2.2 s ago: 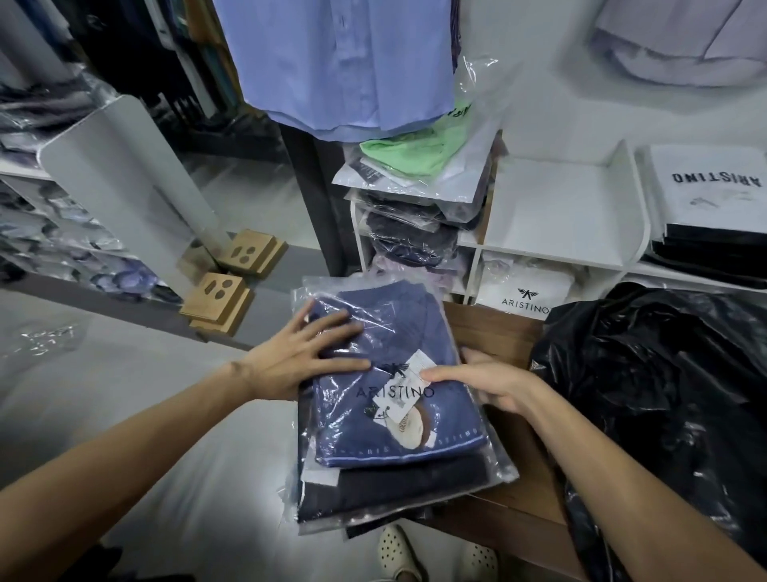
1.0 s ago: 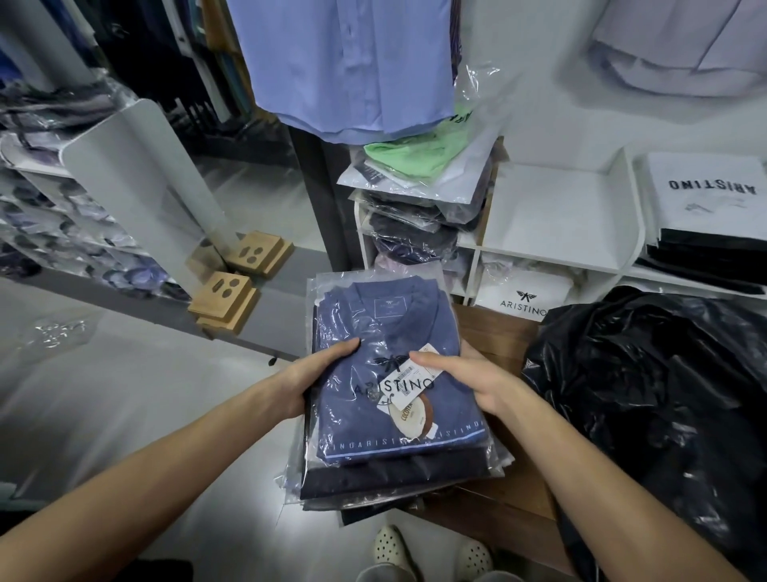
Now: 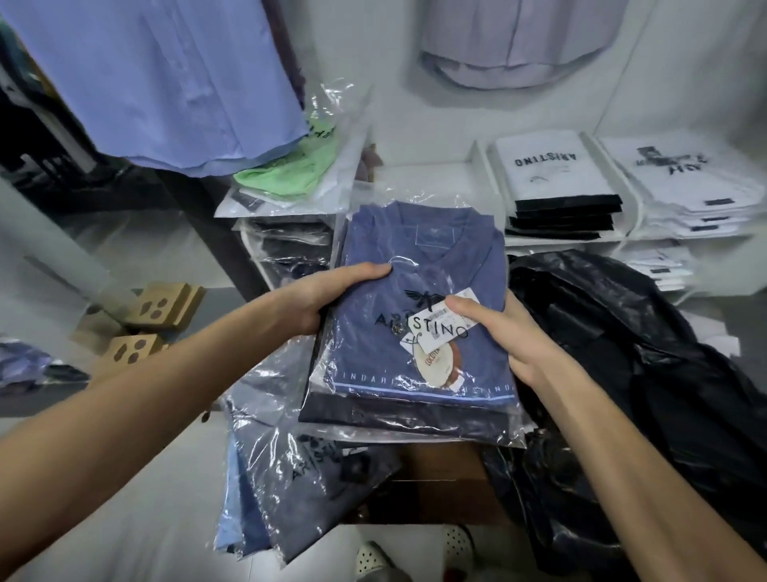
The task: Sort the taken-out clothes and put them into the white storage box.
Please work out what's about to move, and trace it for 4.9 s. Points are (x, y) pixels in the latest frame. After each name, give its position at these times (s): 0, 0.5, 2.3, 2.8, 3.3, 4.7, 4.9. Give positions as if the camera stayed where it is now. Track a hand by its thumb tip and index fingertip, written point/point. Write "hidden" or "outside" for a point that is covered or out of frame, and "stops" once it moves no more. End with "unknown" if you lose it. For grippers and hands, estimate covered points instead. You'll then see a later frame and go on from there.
stack of bagged shirts with navy T-shirt: (419, 314) (579, 287) (437, 333) (446, 334) (455, 335) (448, 314) (442, 311)
left hand: (396, 270)/(398, 289) (541, 235)/(544, 253) (412, 315)/(396, 310) (475, 324)/(476, 324) (480, 350)/(488, 382) (434, 317)/(447, 327) (434, 320)/(448, 325)
right hand: (452, 303)/(460, 280) (620, 283)/(637, 250) (426, 324)/(385, 304) unknown

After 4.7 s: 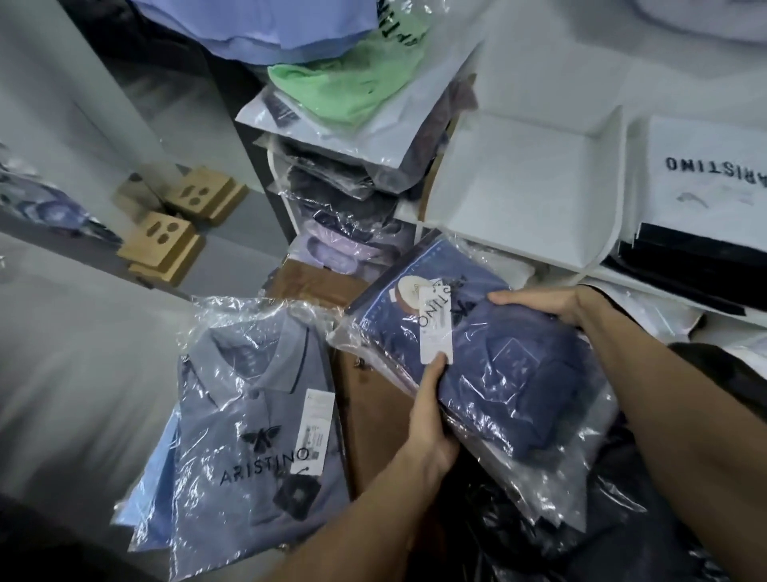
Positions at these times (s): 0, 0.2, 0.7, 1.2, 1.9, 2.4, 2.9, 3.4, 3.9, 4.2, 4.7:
stack of bagged shirts with navy T-shirt: (479, 354) (473, 349) (462, 319) (538, 240) (526, 170) (521, 173) (511, 170) (533, 144) (532, 151) stops
stack of bagged shirts with grey polo: (254, 438) (254, 438) (254, 438) (254, 438) (254, 438) (254, 438) (254, 438) (254, 438) (260, 418) (262, 432) (274, 429)
left hand: (459, 353)/(472, 362) (458, 357)/(475, 363) (429, 308)/(434, 312) (516, 178)/(481, 141) (539, 123)/(509, 136) (546, 110)/(515, 142) (526, 116)/(474, 133) (514, 156)/(505, 126) (246, 295)/(242, 288) (198, 346)/(189, 357) (252, 369)/(229, 353)
right hand: (489, 302)/(489, 327) (477, 291)/(483, 325) (506, 283)/(487, 291) (615, 215)/(584, 223) (572, 129)/(566, 145) (575, 128)/(575, 163) (576, 138)/(600, 160) (550, 159)/(567, 155) (342, 359)/(344, 364) (312, 367)/(330, 377) (322, 357)/(341, 374)

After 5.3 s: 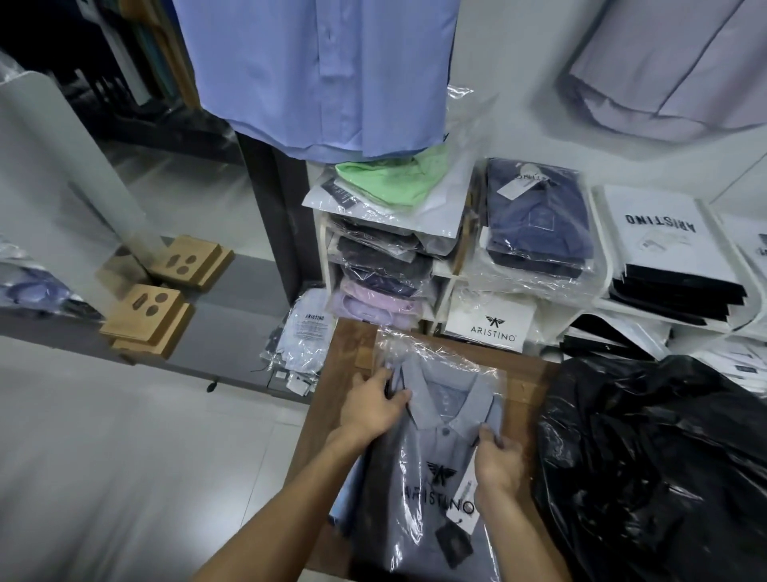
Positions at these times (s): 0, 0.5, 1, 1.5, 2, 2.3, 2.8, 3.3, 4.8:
stack of bagged shirts with grey polo: (431, 468) (416, 450) (405, 440) (407, 446) (429, 419) (439, 411) (447, 417) (510, 356) (558, 189)
left hand: (409, 385)/(396, 377) (425, 409)/(394, 419) (415, 401)/(380, 372) (372, 444)/(354, 407) (377, 392)/(377, 364) (390, 385)/(389, 358) (435, 377)/(409, 391) (501, 342)/(491, 318) (566, 174)/(511, 157)
right hand: (485, 426)/(488, 442) (451, 421)/(463, 441) (428, 406)/(442, 353) (394, 411)/(372, 385) (399, 382)/(404, 372) (446, 369)/(457, 378) (456, 381)/(466, 394) (522, 334)/(528, 315) (592, 191)/(612, 201)

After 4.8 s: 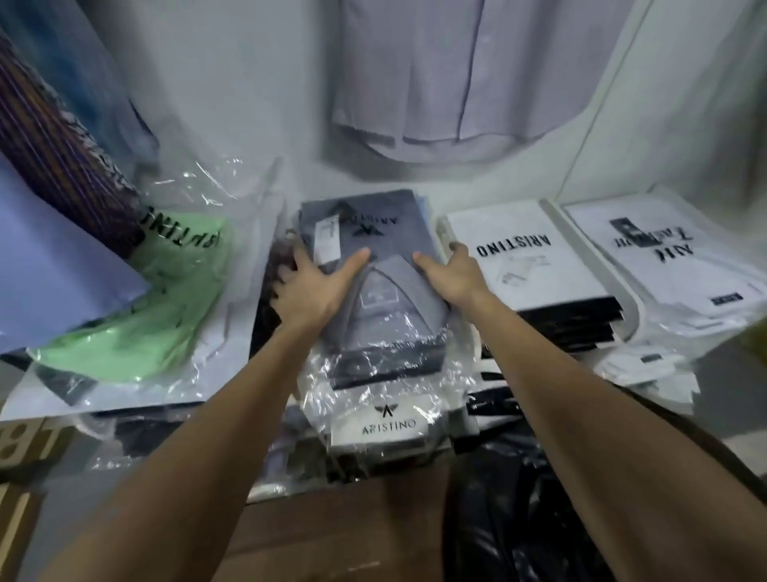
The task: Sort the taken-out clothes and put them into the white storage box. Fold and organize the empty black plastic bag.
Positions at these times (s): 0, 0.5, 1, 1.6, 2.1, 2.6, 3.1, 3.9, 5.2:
stack of bagged shirts with grey polo: (374, 266) (379, 295) stops
large black plastic bag: (533, 504) outside outside outside outside outside outside outside outside
left hand: (368, 253)/(305, 241) (512, 544)/(494, 505) outside outside (11, 564)/(22, 563) outside/(101, 562) outside (253, 575)/(263, 503) (291, 570)/(268, 363)
right hand: (416, 254)/(449, 249) (523, 490)/(534, 481) outside outside (564, 445)/(569, 432) (576, 543)/(579, 448) (576, 535)/(608, 455) (478, 578)/(492, 516) outside

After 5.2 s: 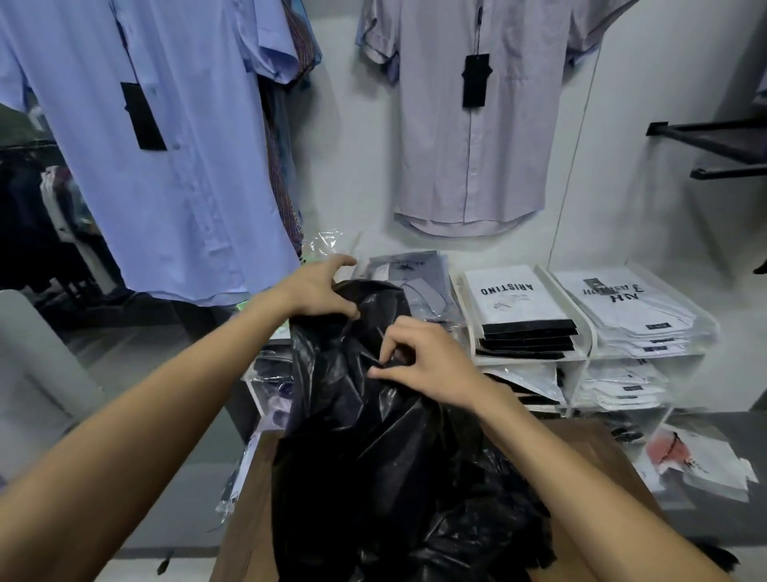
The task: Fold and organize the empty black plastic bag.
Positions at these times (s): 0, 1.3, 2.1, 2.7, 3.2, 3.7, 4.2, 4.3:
large black plastic bag: (395, 456) (354, 419) (351, 476) (339, 451) (341, 431) (361, 404) (390, 420) (400, 428)
left hand: (362, 318)/(361, 267) (281, 261)/(272, 249) (266, 383)/(301, 363) (246, 306)/(268, 287) (225, 289)/(235, 274) (217, 238)/(213, 251) (335, 228)/(343, 251) (342, 262)/(363, 261)
right hand: (366, 373)/(380, 362) (395, 279)/(399, 278) (359, 388)/(371, 394) (427, 397)/(444, 406) (415, 343)/(414, 352) (459, 273)/(472, 292) (371, 281)/(378, 257) (364, 280)/(371, 261)

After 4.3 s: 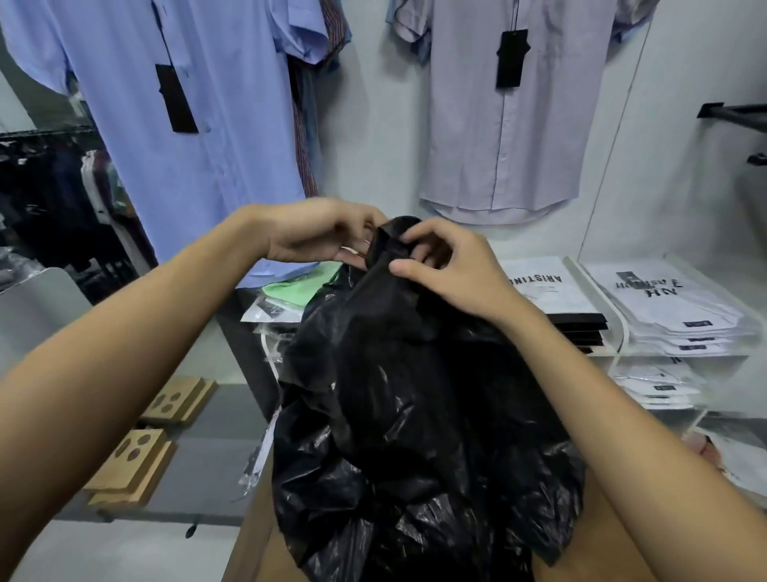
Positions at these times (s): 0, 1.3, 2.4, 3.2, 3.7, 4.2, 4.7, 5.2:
large black plastic bag: (422, 414) (419, 396) (490, 336) (519, 332) (520, 346) (525, 356) (523, 340) (530, 341)
left hand: (369, 245)/(390, 245) (361, 202)/(336, 171) (402, 324)/(401, 307) (388, 377)/(382, 380) (357, 347)/(368, 373) (377, 413)/(379, 416) (291, 315)/(310, 339) (320, 341)/(327, 341)
right hand: (391, 264)/(399, 245) (369, 193)/(350, 190) (477, 89)/(472, 101) (602, 61)/(589, 73) (625, 54)/(623, 57) (579, 81)/(571, 89) (608, 4)/(607, 21) (607, 19)/(605, 41)

